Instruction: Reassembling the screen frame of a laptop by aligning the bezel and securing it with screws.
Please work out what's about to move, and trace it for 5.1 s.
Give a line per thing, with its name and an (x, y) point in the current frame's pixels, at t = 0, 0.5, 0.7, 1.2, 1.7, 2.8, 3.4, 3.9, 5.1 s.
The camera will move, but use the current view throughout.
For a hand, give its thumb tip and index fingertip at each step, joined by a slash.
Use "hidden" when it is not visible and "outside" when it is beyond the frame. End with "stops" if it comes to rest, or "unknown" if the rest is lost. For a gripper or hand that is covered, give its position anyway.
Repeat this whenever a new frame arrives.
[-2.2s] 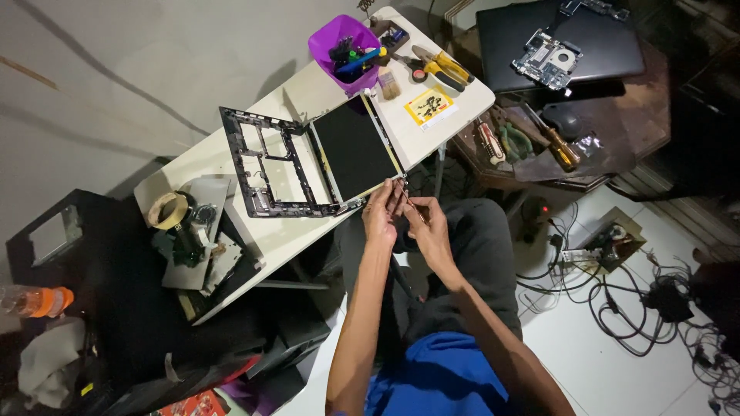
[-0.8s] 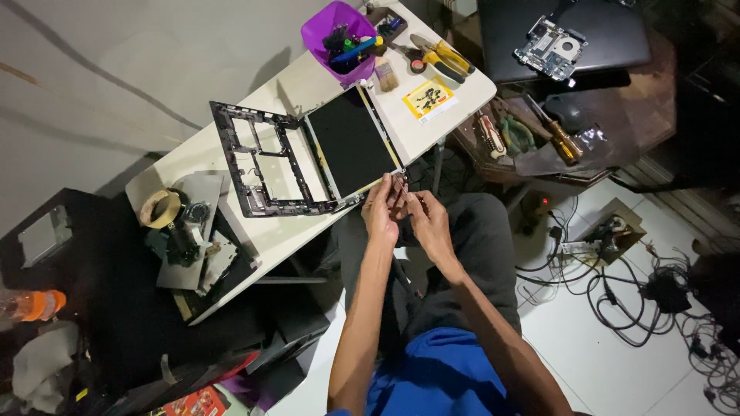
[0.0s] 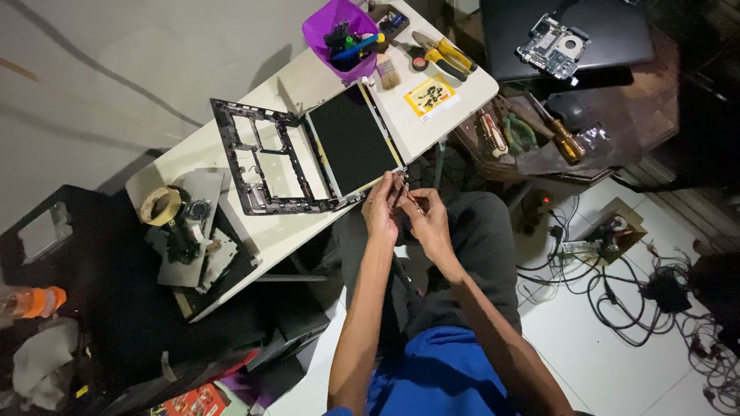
small orange-handled screwdriver: (414, 201) (412, 199) (411, 196) (411, 195) (413, 196) (413, 196) (412, 196) (405, 194) (429, 169)
right hand: (404, 199)/(410, 198) (402, 195)/(408, 197) (407, 191)/(405, 200) (411, 190)/(407, 201) (414, 186)/(406, 200) (403, 192)/(408, 196) (407, 190)/(404, 195) (402, 190)/(398, 197) (424, 176)/(422, 187)

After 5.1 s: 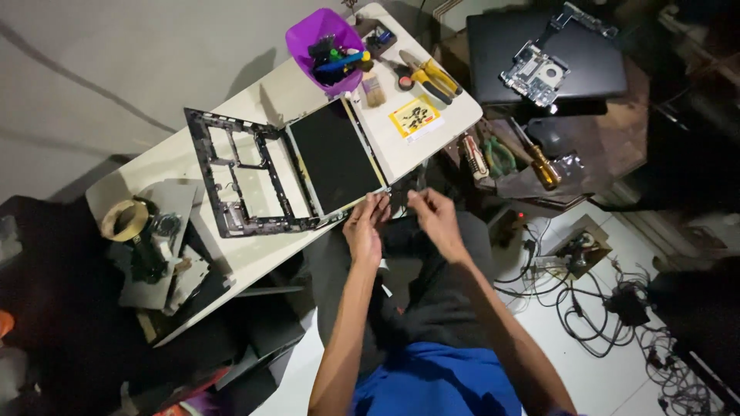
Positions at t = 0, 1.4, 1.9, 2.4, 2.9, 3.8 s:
open disassembled laptop with screen and black frame: (291, 168) (291, 153) stops
small orange-handled screwdriver: (417, 188) (438, 113) (434, 115) (433, 108) (434, 104) (436, 101)
left hand: (371, 192)/(374, 196) (354, 275)/(370, 267) (413, 148)/(419, 140) (407, 136)/(404, 113) stops
right hand: (412, 195)/(410, 206) (435, 123)/(428, 103) (431, 129)/(432, 118) (424, 123)/(424, 108) (418, 114)/(423, 107) (422, 113)/(425, 107)

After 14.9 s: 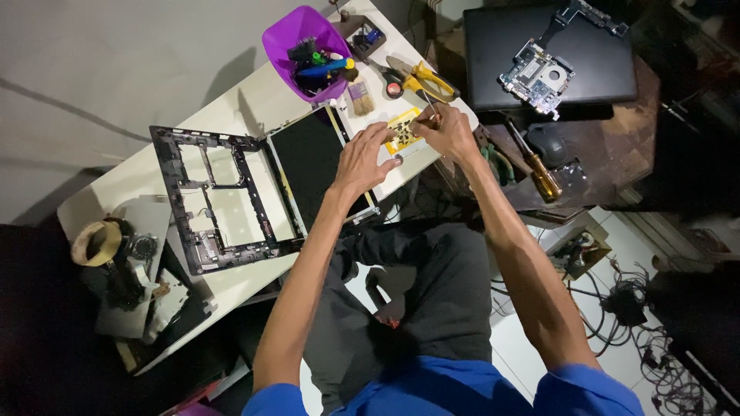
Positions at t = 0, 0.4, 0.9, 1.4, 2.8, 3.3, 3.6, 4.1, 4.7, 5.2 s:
open disassembled laptop with screen and black frame: (272, 184) (272, 184) (272, 184) (272, 184) (267, 192) (248, 195) (252, 195) stops
left hand: (396, 162)/(393, 135) (397, 160)/(394, 126) (397, 161)/(395, 131) (398, 161)/(394, 122) (370, 182)/(360, 187) (362, 201)/(354, 201) (334, 147)/(310, 123) (326, 132)/(322, 128) (337, 107)/(341, 115) (342, 106)/(344, 112)
right hand: (414, 130)/(421, 121) (412, 128)/(419, 122) (413, 121)/(420, 123) (410, 125)/(421, 124) (432, 117)/(423, 132) stops

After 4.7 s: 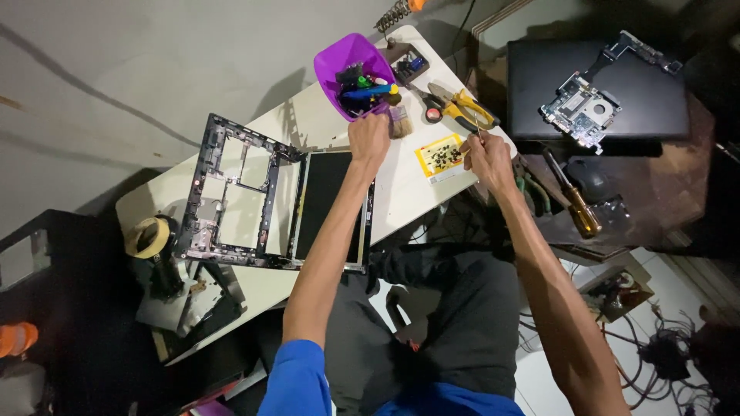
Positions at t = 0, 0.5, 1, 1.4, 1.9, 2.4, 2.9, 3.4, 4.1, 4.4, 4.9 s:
small orange-handled screwdriver: (480, 134) (481, 136) (480, 138) (460, 204) (417, 267) (418, 274) (418, 271) (416, 266) (409, 269) stops
left hand: (379, 123)/(382, 131) (383, 123)/(385, 128) (381, 167)/(386, 160) (396, 208)/(399, 204) (390, 234)/(396, 234) (391, 239)/(394, 237) (393, 241)/(402, 243) (394, 241)/(400, 236) (389, 244)/(393, 238) stops
right hand: (472, 139)/(461, 152) (472, 139)/(461, 152) (467, 141)/(464, 156) (467, 206)/(443, 190) (428, 282)/(420, 265) (431, 284)/(420, 268) (428, 274)/(414, 259) (428, 271)/(416, 256) (415, 279)/(408, 262) stops

